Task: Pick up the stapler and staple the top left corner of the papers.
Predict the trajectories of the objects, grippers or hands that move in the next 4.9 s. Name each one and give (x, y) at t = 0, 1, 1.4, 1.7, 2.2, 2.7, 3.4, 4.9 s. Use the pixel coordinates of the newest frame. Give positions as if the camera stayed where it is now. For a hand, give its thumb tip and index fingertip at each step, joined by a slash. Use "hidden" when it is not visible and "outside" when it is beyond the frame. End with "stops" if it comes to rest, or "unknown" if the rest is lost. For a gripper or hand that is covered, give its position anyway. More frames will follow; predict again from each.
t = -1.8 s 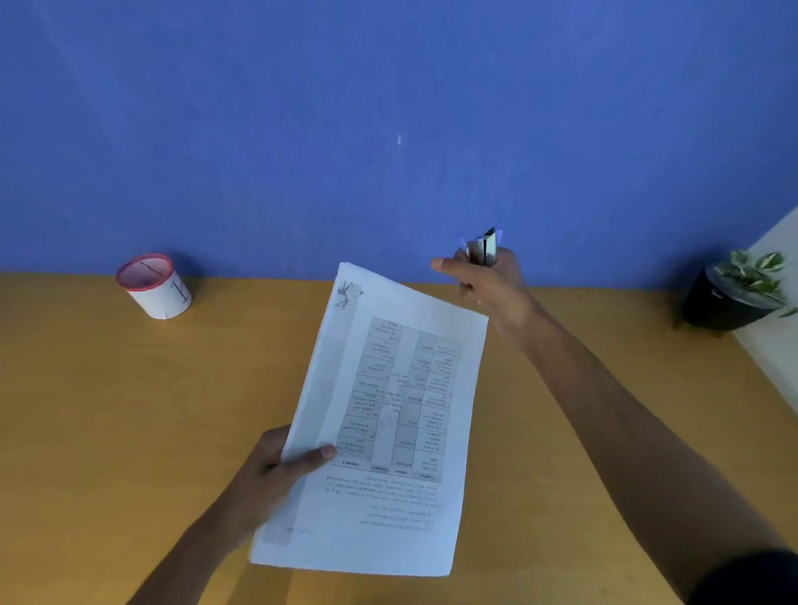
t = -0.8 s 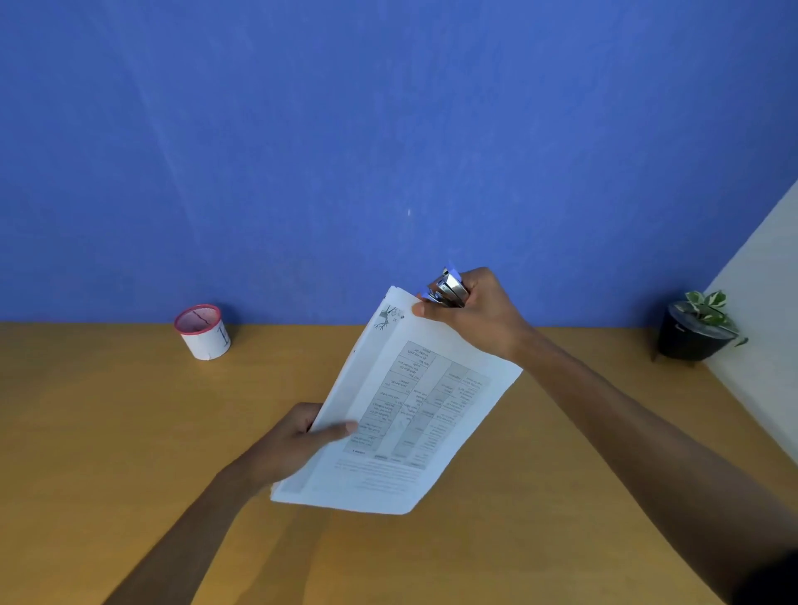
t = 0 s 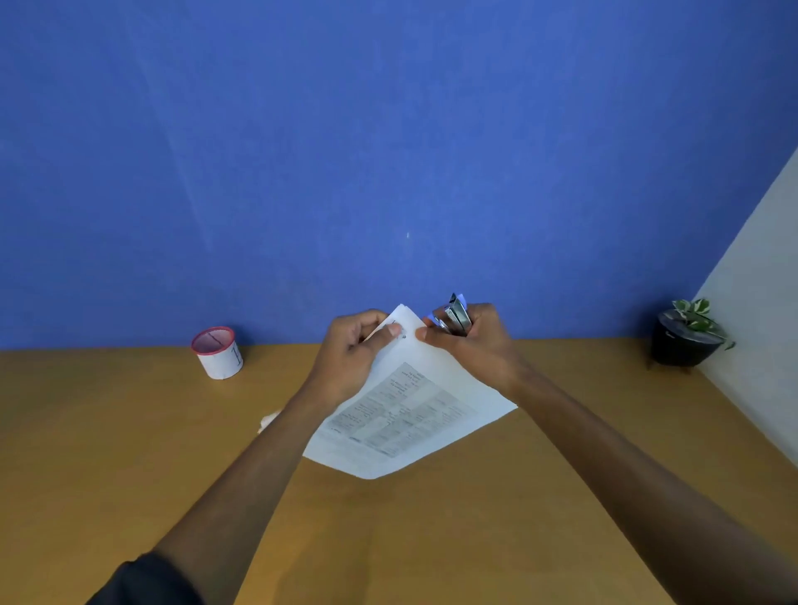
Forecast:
stack of printed papers: (393, 405) (401, 459) (408, 456) (415, 463) (405, 474) (409, 462) (423, 483) (407, 458)
small blue stapler: (454, 317) (456, 349) (448, 349) (434, 364) (431, 368) (430, 364) (442, 367) (471, 348)
left hand: (396, 324)/(402, 338) (407, 346)/(409, 344) (406, 348)/(403, 351) (417, 353)/(413, 354) (425, 361)/(417, 356) (414, 345)/(427, 355) (442, 363)/(425, 381) (402, 368)/(416, 371)
right hand: (417, 331)/(432, 337) (437, 324)/(448, 364) (431, 349)/(430, 363) (420, 362)/(429, 381) (420, 367)/(442, 386) (420, 363)/(436, 381) (422, 365)/(444, 392) (435, 367)/(446, 368)

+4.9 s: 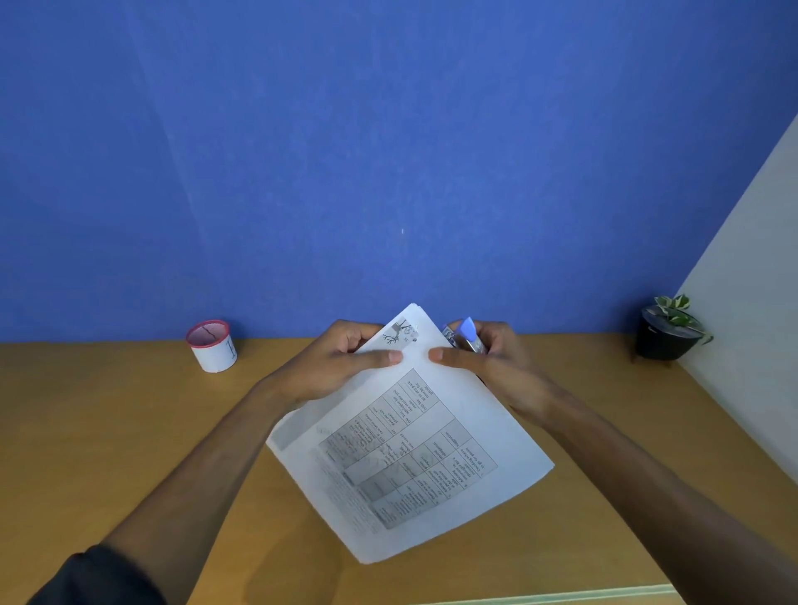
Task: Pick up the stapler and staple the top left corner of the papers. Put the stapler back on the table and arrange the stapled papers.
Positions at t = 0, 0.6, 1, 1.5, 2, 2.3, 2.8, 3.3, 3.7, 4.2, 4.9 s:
stack of printed papers: (404, 439) (401, 395) (383, 418) (392, 391) (395, 404) (395, 411) (398, 410) (396, 406) (400, 378) (404, 373) (386, 375)
small blue stapler: (465, 336) (476, 327) (483, 327) (505, 311) (505, 307) (506, 307) (510, 306) (508, 303) (519, 281) (517, 269) (509, 337)
left hand: (399, 354)/(413, 357) (397, 337)/(423, 327) (403, 335)/(421, 330) (402, 323)/(424, 317) (401, 330)/(426, 328) (402, 326)/(410, 340) (396, 326)/(430, 334) (397, 327)/(426, 330) (391, 326)/(382, 297) (367, 388)/(385, 377) (346, 385)/(356, 373)
right hand: (432, 353)/(441, 356) (440, 341)/(455, 335) (451, 338)/(455, 330) (457, 315)/(467, 311) (455, 311)/(466, 306) (455, 311)/(468, 304) (459, 309)/(468, 302) (455, 306)/(466, 300) (461, 290)/(487, 287) (470, 280)/(484, 282) (502, 345)/(504, 345)

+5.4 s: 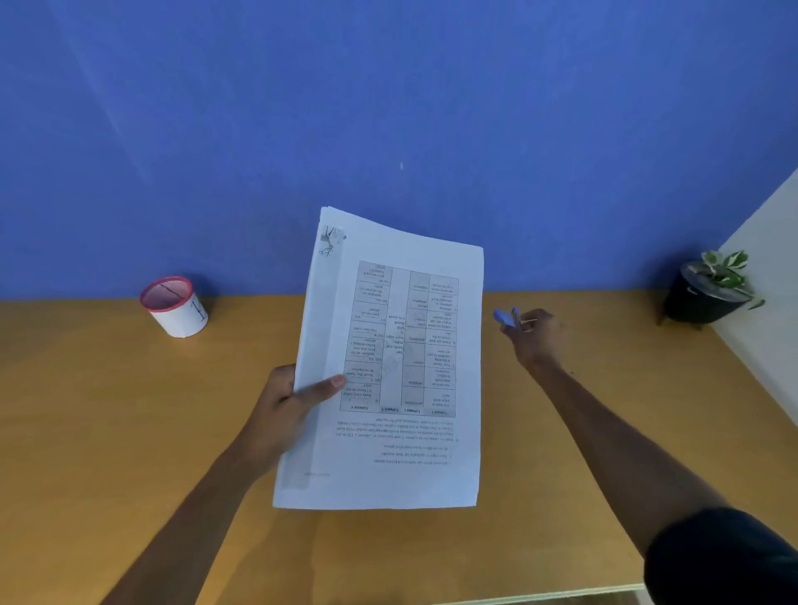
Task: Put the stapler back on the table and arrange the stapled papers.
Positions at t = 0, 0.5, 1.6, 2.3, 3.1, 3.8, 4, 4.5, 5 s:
stack of printed papers: (389, 362) (393, 346) (392, 353) (378, 351) (362, 353) (354, 352) stops
small blue stapler: (509, 319) (498, 320) (495, 309) stops
left hand: (341, 381)/(353, 365) (351, 365)/(361, 353) (354, 372)/(364, 363) (341, 363)/(351, 351) (322, 408)/(319, 381) (322, 403)/(307, 382) (319, 411)/(299, 386) (308, 418)/(301, 372) (318, 410)/(310, 348)
right hand: (500, 327)/(517, 327) (494, 327)/(506, 333) (488, 307)/(509, 314) (438, 388)/(428, 373) (410, 370)/(405, 357) (410, 385)/(395, 369) (412, 389)/(395, 372) (389, 401)/(391, 369) (379, 373)/(396, 341)

